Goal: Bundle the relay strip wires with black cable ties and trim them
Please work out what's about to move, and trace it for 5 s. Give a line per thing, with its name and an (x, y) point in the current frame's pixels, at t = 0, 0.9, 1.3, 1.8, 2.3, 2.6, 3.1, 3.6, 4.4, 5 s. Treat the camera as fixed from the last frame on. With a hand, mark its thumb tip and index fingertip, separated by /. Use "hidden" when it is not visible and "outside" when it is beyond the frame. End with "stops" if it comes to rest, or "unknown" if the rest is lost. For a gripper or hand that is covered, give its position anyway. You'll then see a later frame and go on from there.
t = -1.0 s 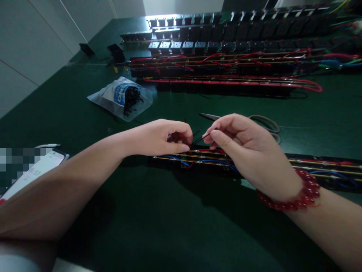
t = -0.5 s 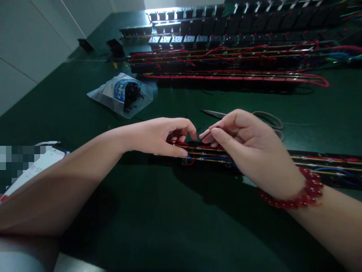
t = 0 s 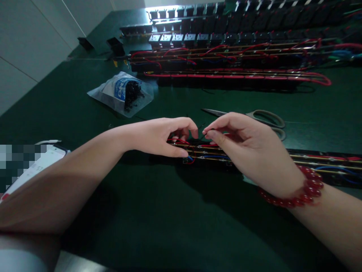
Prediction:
black cable tie: (201, 138) (200, 136) (193, 146) (188, 153) (194, 150) (196, 150) (196, 150) (195, 151) (195, 152) (195, 149)
left hand: (186, 155)/(196, 139) (180, 162)/(196, 141) (182, 160)/(195, 145) (183, 162)/(192, 147) (194, 163)/(192, 148) (197, 160)/(192, 148) (197, 159)/(194, 148) (197, 159)/(194, 148) (196, 158)/(194, 149) (194, 156)/(196, 146)
right hand: (205, 133)/(203, 135) (210, 131)/(209, 131) (201, 143)/(196, 147) (198, 144)/(195, 147) (197, 144)/(194, 147) (200, 146)/(194, 149) stops

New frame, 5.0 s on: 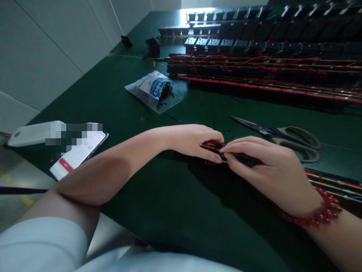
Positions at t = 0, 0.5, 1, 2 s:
left hand: (218, 160)/(220, 151) (219, 152)/(217, 149) (214, 155)/(214, 157) (209, 155)/(214, 158)
right hand: (226, 153)/(219, 153) (227, 153)/(221, 155) (229, 155)/(226, 161) (237, 155)/(235, 159)

